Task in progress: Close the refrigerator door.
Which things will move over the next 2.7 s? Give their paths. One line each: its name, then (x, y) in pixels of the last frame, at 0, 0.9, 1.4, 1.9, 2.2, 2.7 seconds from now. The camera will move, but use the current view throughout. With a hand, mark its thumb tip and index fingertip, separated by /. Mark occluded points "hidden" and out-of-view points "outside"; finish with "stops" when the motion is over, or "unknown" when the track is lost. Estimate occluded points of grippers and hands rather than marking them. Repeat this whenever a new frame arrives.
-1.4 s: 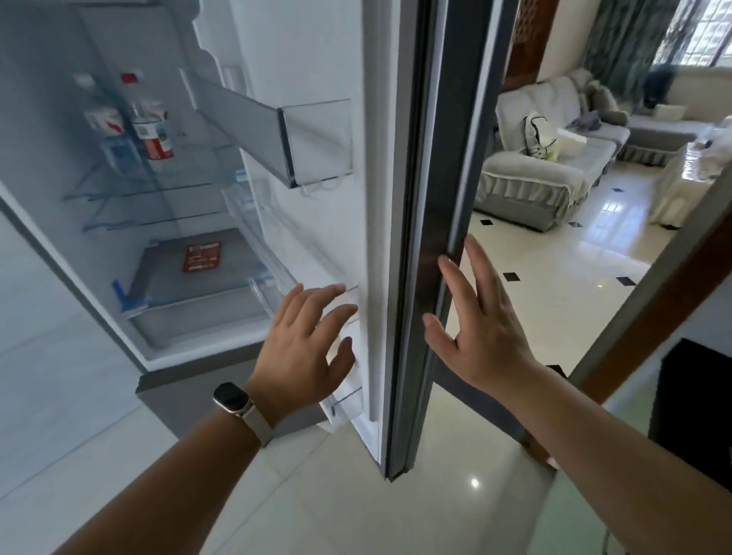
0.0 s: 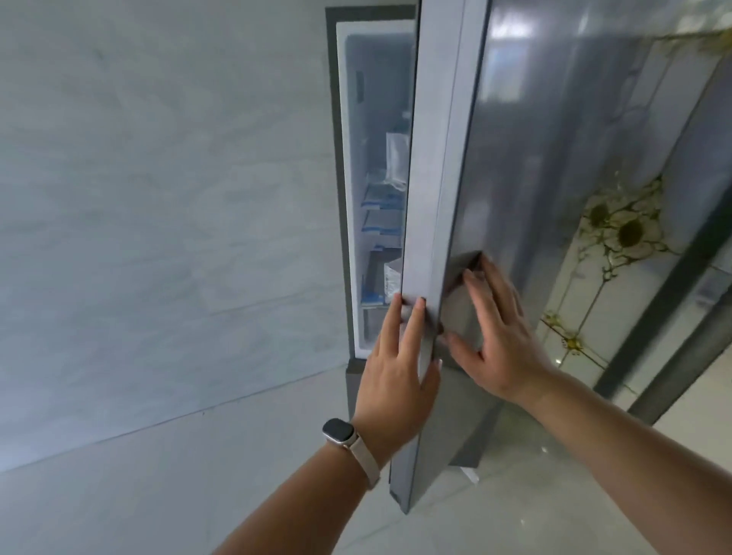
dark gray refrigerator door: (515, 217) (435, 184) (418, 176) (410, 167) (412, 168) (408, 173)
left hand: (440, 355)/(419, 295) (382, 280)/(333, 239) (371, 263)/(322, 227) (360, 238)/(327, 205) (360, 228)/(330, 198) (348, 231)/(331, 202)
right hand: (447, 329)/(467, 266) (408, 264)/(406, 228) (393, 250)/(391, 218) (385, 231)/(383, 204) stops

